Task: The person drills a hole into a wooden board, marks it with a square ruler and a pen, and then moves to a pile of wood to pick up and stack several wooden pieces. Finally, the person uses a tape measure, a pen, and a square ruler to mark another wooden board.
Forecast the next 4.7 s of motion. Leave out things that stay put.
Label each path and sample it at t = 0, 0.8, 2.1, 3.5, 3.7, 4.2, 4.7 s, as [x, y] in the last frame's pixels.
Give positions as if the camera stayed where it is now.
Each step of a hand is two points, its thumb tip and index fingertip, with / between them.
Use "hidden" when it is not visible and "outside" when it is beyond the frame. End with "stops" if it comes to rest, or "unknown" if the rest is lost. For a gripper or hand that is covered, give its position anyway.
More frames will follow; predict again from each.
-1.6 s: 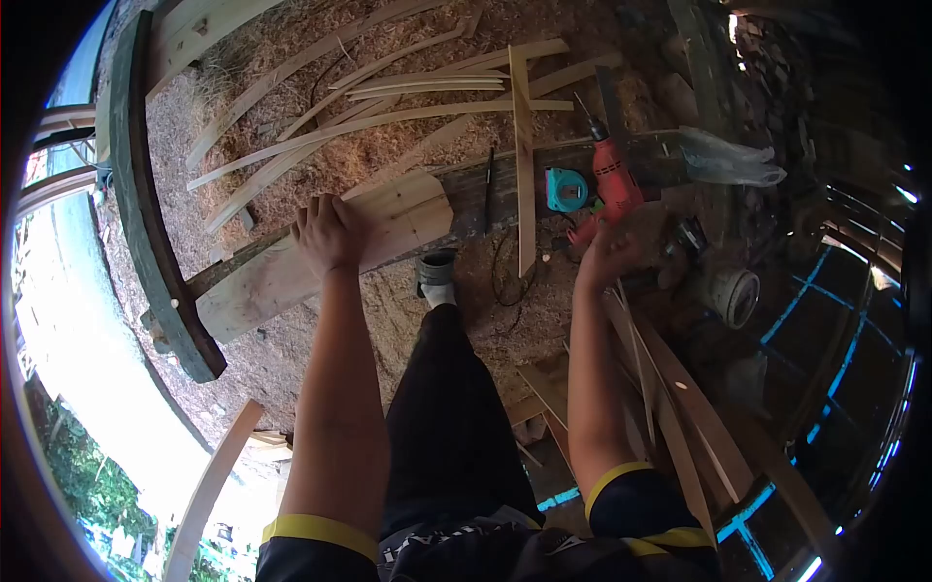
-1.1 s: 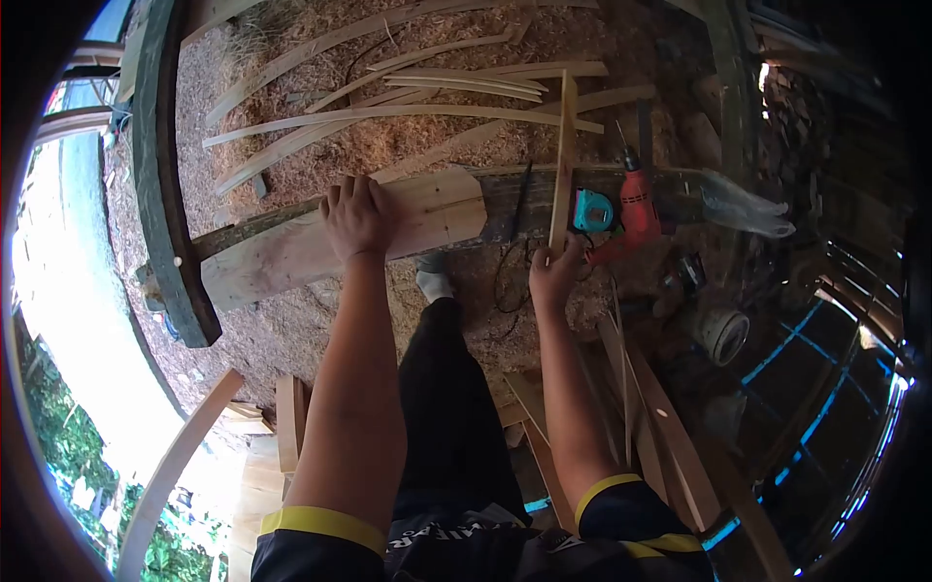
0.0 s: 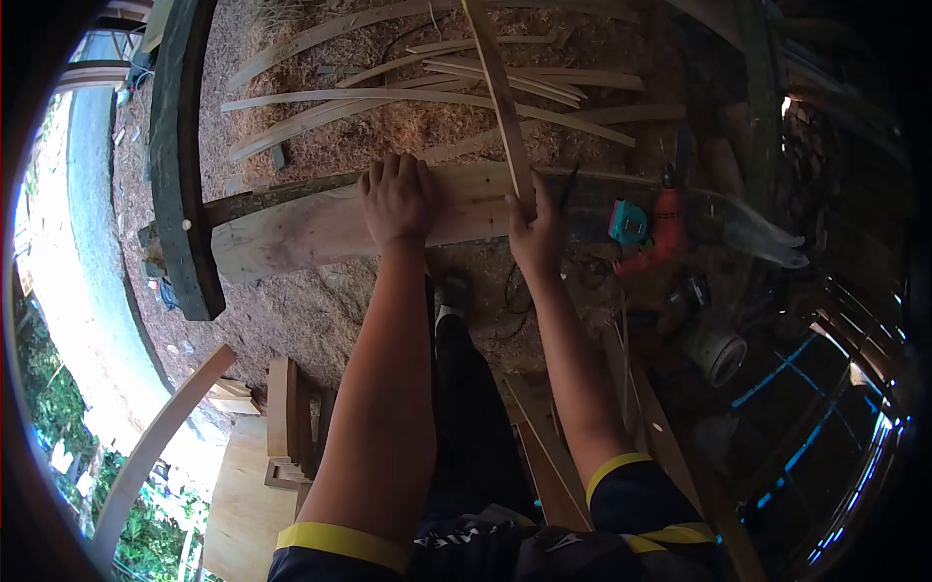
tapered wooden board: [376, 215] [385, 207] [403, 185] [399, 203] [390, 201] [382, 195] [381, 192]
thin straight wooden strip: [502, 99] [583, 172] [584, 142] stops
red electric drill: [667, 227] [667, 227] [667, 227] [717, 257] [641, 253] [570, 237] [567, 229]
left hand: [421, 164]/[415, 168] [435, 168]/[419, 165] [416, 215]/[428, 138] [461, 168]/[445, 158] [459, 172]/[444, 154] [450, 224]/[455, 147] [449, 220]/[457, 146]
right hand: [510, 197]/[529, 166] [576, 239]/[606, 218] [508, 212]/[528, 135] [695, 295]/[706, 272] [631, 320]/[651, 274] [554, 310]/[590, 248] [552, 305]/[587, 243]

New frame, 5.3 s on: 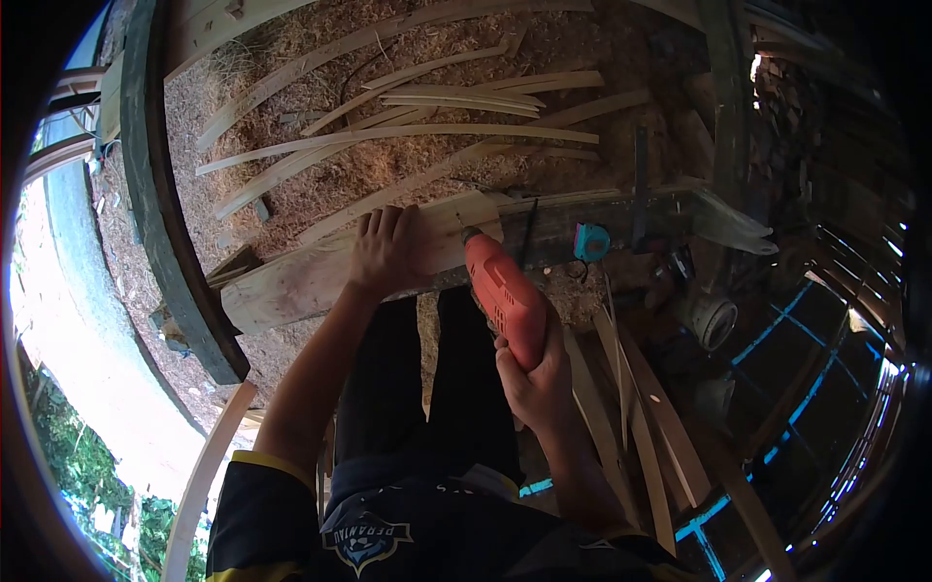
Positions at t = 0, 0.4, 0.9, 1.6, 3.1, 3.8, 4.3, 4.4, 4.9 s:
red electric drill: [505, 295] [508, 287] [509, 284] [496, 267] [478, 231] [477, 233] [481, 240] [485, 242] [549, 287]
left hand: [426, 267]/[414, 205] [427, 265]/[414, 205] [424, 269]/[412, 204] [401, 218]/[391, 207] stops
right hand: [503, 351]/[531, 293] [505, 351]/[531, 291] [506, 346]/[532, 285] [494, 321]/[529, 259] [489, 285]/[514, 229] [487, 291]/[512, 236] [488, 300]/[519, 243] [491, 304]/[522, 246] [537, 353]/[569, 300]

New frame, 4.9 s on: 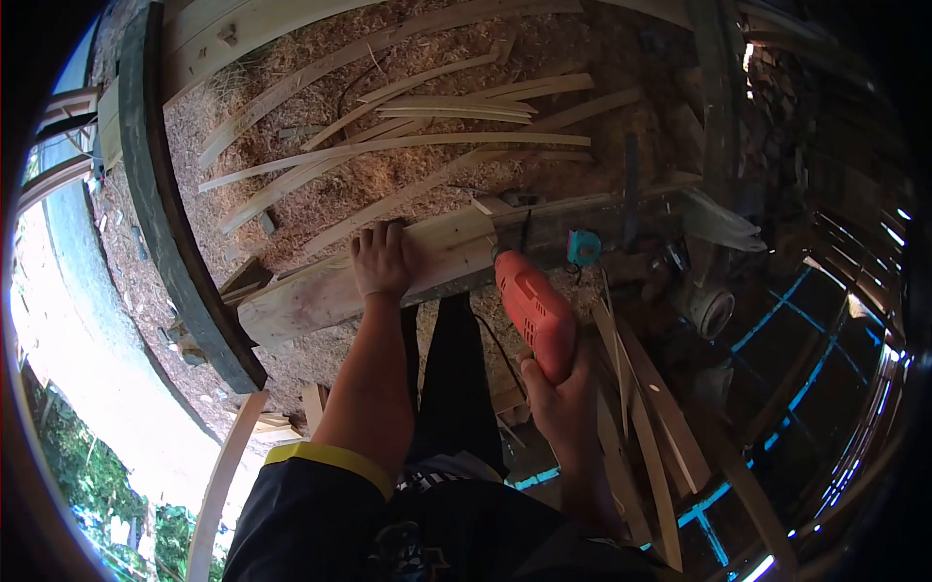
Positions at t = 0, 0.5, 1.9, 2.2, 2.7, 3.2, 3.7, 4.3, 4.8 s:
red electric drill: [534, 310] [539, 348] [548, 355] [623, 341] [665, 291] [689, 258] [658, 259] [627, 247] [627, 249]
left hand: [405, 239]/[399, 230] [405, 238]/[399, 233] [406, 240]/[398, 237] [433, 263]/[415, 228] [447, 290]/[434, 245] [556, 256]/[559, 243] [555, 265]/[558, 257] [572, 266]/[580, 252] [565, 273]/[575, 258]
right hand: [528, 361]/[556, 313] [521, 382]/[546, 334] [528, 384]/[550, 342] [586, 364]/[594, 342] [640, 302]/[634, 291] [663, 268]/[659, 256] [632, 281]/[624, 266] [597, 260]/[602, 248] [600, 262]/[606, 250]

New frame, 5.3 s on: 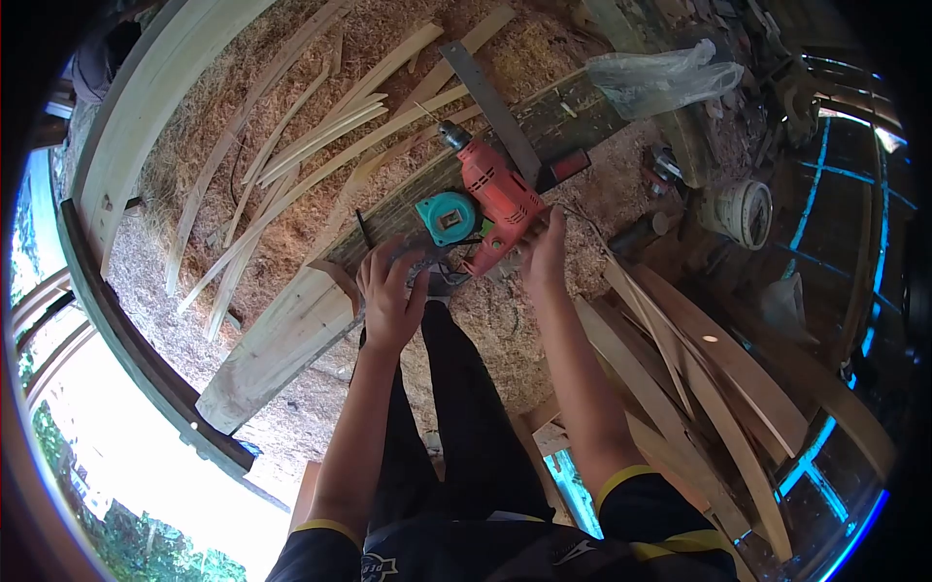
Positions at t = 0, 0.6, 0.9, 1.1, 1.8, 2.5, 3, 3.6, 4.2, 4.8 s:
metal square ruler with red handle: [499, 121] [568, 102] [303, 251] [270, 329] [253, 345] [239, 327] [239, 332] [252, 330] [250, 331] [255, 324]
left hand: [421, 275]/[417, 254] [374, 322]/[368, 310] [268, 373]/[245, 362] [253, 383]/[222, 378] [254, 378]/[230, 373] [219, 359]/[213, 357] [219, 362]/[212, 361] [221, 364]/[216, 361] [221, 385]/[213, 374] [227, 366]/[225, 357]
right hand: [553, 207]/[532, 202] [625, 155]/[627, 153] [392, 194]/[401, 187] [302, 263]/[310, 259] [293, 292]/[293, 261] [278, 282]/[295, 266] [282, 288]/[288, 271] [279, 293]/[287, 274] [288, 285]/[296, 262] [285, 289]/[291, 265]

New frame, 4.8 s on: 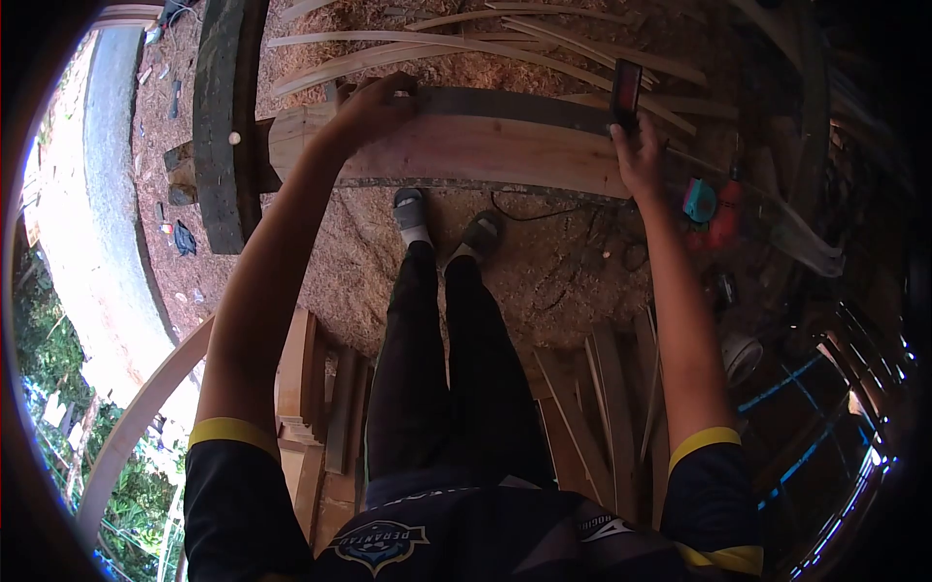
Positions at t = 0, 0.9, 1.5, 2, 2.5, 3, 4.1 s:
metal square ruler with red handle: [521, 108] [425, 84] [342, 100] [342, 103] [342, 103] [344, 104] [658, 210]
left hand: [414, 106]/[410, 96] [300, 85]/[304, 78] [234, 117]/[235, 107] [241, 120]/[232, 107] [260, 126]/[251, 104] [260, 125]/[253, 101] [412, 171]/[388, 116]
right hand: [611, 125]/[623, 117] [505, 96]/[522, 87] [404, 101]/[425, 86] [407, 101]/[427, 90] [404, 99]/[429, 83] [407, 100]/[434, 86] [656, 306]/[663, 290]

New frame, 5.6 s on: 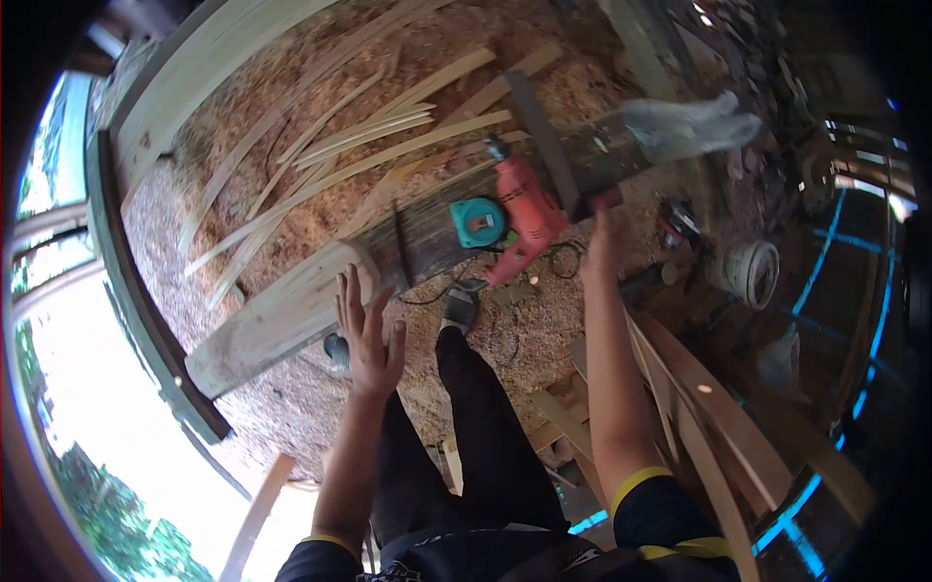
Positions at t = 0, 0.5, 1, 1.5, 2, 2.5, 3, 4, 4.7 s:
tapered wooden board: [280, 317] [280, 317] [279, 314] [203, 434] [155, 413] [182, 342] [169, 347] [177, 328] [184, 479]
left hand: [398, 318]/[387, 285] [214, 413]/[205, 400] [199, 446]/[196, 437] [135, 525]/[116, 484] unknown
right hand: [595, 209]/[607, 210] [272, 360]/[236, 332] [237, 380]/[197, 362] [215, 495]/[153, 481] [193, 557]/[140, 537] [186, 536]/[121, 488] [109, 531]/[64, 452] [101, 478]/[52, 387] outside/[151, 552]

